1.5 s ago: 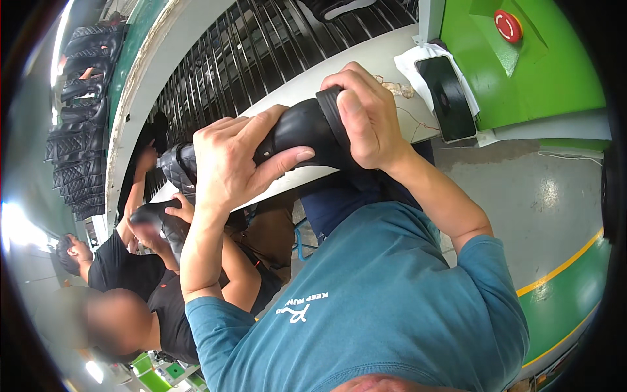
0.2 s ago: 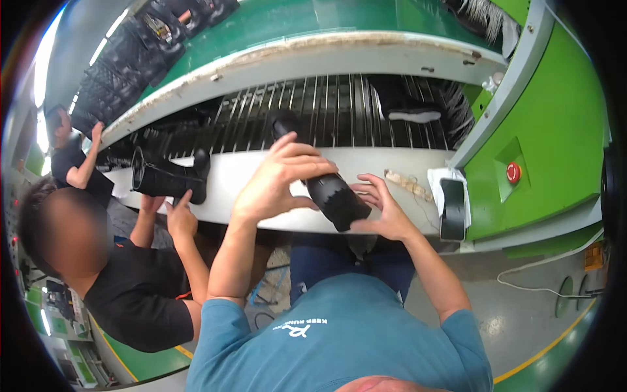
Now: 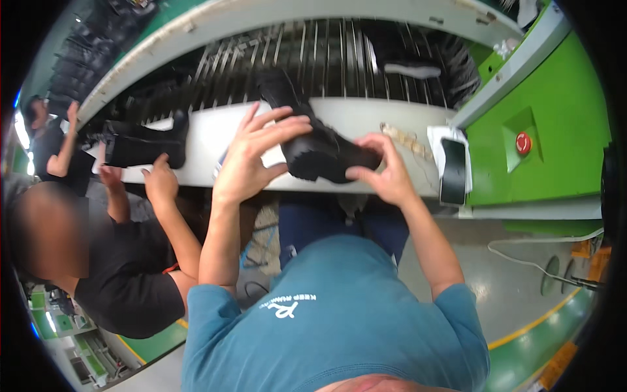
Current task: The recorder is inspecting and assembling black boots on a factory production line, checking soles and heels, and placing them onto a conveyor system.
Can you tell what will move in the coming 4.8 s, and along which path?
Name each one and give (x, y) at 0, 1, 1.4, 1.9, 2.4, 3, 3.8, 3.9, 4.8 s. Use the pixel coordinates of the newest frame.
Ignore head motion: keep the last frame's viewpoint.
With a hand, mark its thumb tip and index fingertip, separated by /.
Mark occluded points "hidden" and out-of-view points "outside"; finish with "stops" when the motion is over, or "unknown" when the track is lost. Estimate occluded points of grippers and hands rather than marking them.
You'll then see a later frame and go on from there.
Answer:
black quilted tall boot: (313, 142) (325, 151) (325, 148) (306, 161) (313, 164) (318, 162) (326, 148) (324, 156) (282, 140)
left hand: (287, 167)/(312, 129) (331, 180)/(322, 151) (328, 178)/(320, 150) (320, 182)/(279, 138) (311, 192)/(298, 161) (317, 179)/(310, 159) (323, 191)/(310, 175) (322, 192)/(308, 175) (310, 205)/(263, 157)
right hand: (351, 176)/(364, 142) (349, 174)/(358, 158) (352, 176)/(357, 128) (332, 184)/(324, 136) (331, 186)/(327, 172) (326, 178)/(328, 152) (334, 174)/(375, 104) (327, 195)/(354, 114) (312, 188)/(353, 124)

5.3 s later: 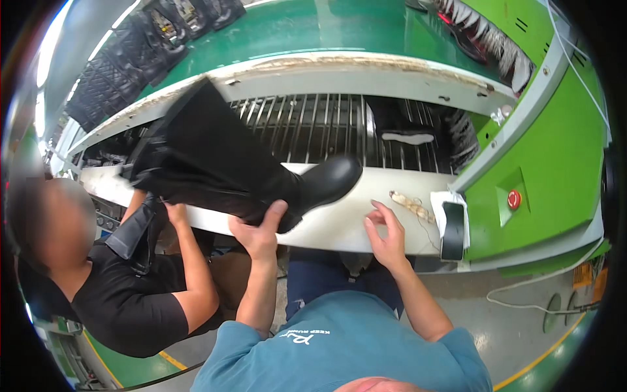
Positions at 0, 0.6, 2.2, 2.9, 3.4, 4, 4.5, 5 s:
black quilted tall boot: (235, 167) (200, 27) stops
black tall boot with buckles: (400, 122) (400, 122) (380, 170) (371, 244) (370, 246) (372, 235) (363, 237) (364, 246)
left hand: (281, 199)/(255, 183) (200, 25)/(173, 25) (393, 222)/(386, 163) (327, 229)/(329, 184) (325, 213)/(329, 194) (310, 187)/(326, 184) (269, 177)/(326, 182) (288, 197)/(327, 195)
right hand: (365, 222)/(372, 201) (358, 223)/(360, 215) (389, 210)/(377, 200) (390, 275)/(400, 231) (387, 279)/(405, 247) (378, 260)/(387, 218) (370, 262)/(384, 225) (373, 275)/(395, 251)

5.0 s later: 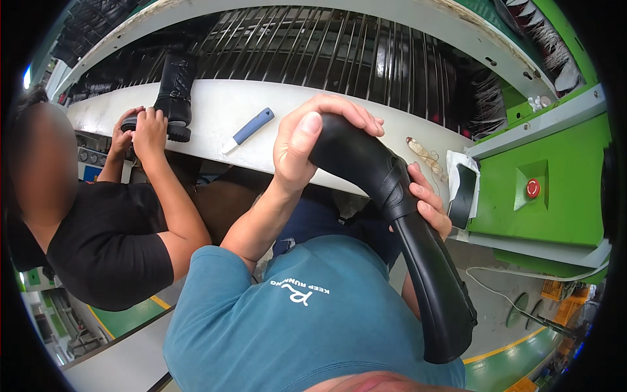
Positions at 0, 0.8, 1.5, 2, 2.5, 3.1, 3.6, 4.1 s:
black tall boot with buckles: (397, 196) (394, 196) (409, 193) (424, 187) (425, 181) (419, 173) (390, 119) (404, 142)
left hand: (313, 118)/(359, 125) (329, 106)/(358, 117) (346, 110)/(372, 120) (351, 146)/(365, 110) (306, 91)/(305, 94) (350, 75)/(388, 87) (400, 114)/(392, 64) (439, 71)/(423, 85)
right hand: (384, 227)/(419, 207) (388, 228)/(417, 201) (407, 221)/(429, 182) (425, 203)/(438, 170) (430, 196)/(440, 174) (410, 189)/(430, 172) (361, 179)/(392, 146) (431, 97)/(409, 112)

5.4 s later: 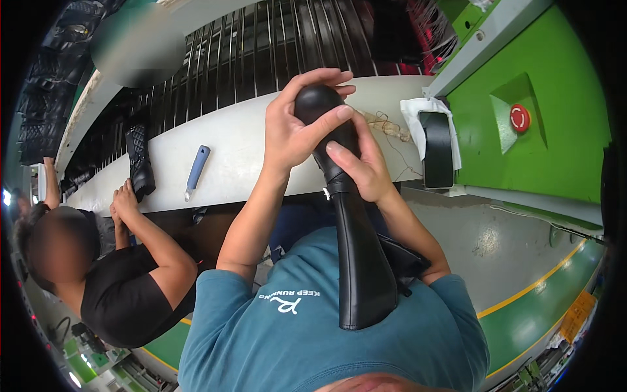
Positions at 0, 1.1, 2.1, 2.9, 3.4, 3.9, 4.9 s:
black tall boot with buckles: (345, 191) (350, 173) (354, 228) (336, 239) (337, 242) (339, 242) (340, 260)
black rubber sole: hidden outside (278, 119) (267, 134) (269, 140) (274, 142) (266, 160)
left hand: (347, 111)/(335, 71) outside (287, 119)/(303, 91) (310, 155)/(306, 104) (313, 159)/(307, 111) (314, 163)/(309, 115) (314, 181)/(301, 128)
right hand: (331, 148)/(332, 110) (358, 124)/(324, 132) (365, 170)/(320, 174) (356, 180)/(316, 181) (356, 184)/(314, 187) (358, 184)/(316, 188) (350, 206)/(313, 180)

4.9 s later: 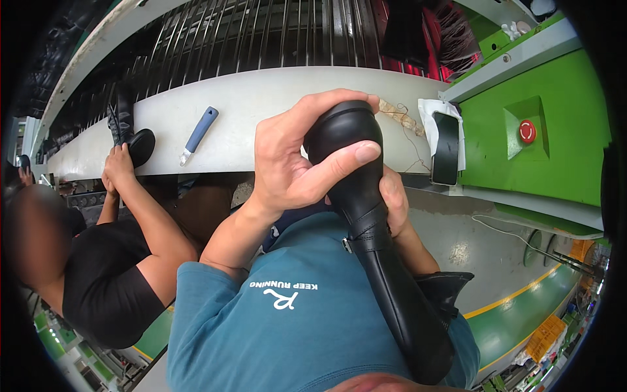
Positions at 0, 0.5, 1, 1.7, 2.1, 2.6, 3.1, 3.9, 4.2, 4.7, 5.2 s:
black tall boot with buckles: (370, 235) (373, 237) (381, 222) (376, 227) (377, 212) (334, 134) (317, 139) (307, 140) (313, 146) (323, 136) (321, 102)
black rubber sole: (343, 108) (319, 120) (344, 144) (336, 150) (324, 143) (333, 192) (308, 185) (308, 177) (319, 173) (328, 166) (342, 159)
left hand: (363, 147)/(361, 92) (341, 163)/(331, 103) (316, 192)/(299, 120) (313, 193)/(310, 145) (307, 191)/(296, 148) (305, 209)/(295, 164) (313, 193)/(298, 156) (309, 184)/(297, 158) (311, 189)/(300, 157) (329, 175)/(309, 160) (314, 174)/(299, 154)
right hand: (383, 181)/(337, 155) (385, 174)/(364, 159) (392, 176)/(410, 154) (384, 176)/(382, 159) (374, 166)/(361, 138) (365, 116)/(368, 127) (323, 184)/(305, 166) (312, 178)/(299, 151) (323, 181)/(302, 123) (341, 167)/(346, 144) (345, 103)/(344, 88)

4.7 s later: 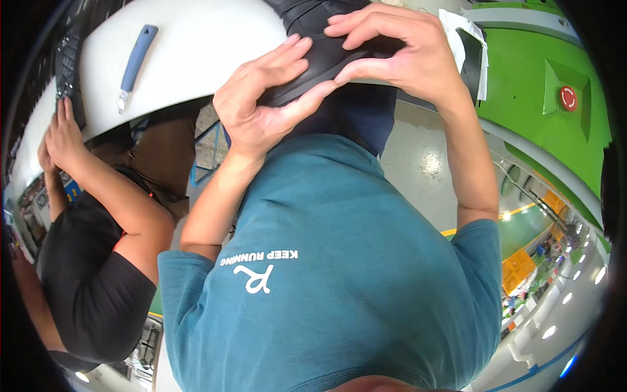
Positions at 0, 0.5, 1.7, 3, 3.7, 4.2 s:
black tall boot with buckles: (321, 34) outside outside (358, 52) (262, 14) (329, 37)
black rubber sole: (328, 76) (347, 67) outside (449, 73) (303, 72) (331, 77)
left hand: (327, 88)/(300, 68) (306, 87)/(286, 60) (340, 39)/outside (384, 119)/(394, 33) (203, 54)/(255, 4) (323, 82)/(315, 31)
right hand: (348, 77)/(357, 46) outside (460, 3)/outside (442, 92)/(425, 28) (342, 72)/(362, 11) (359, 73)/(354, 58)

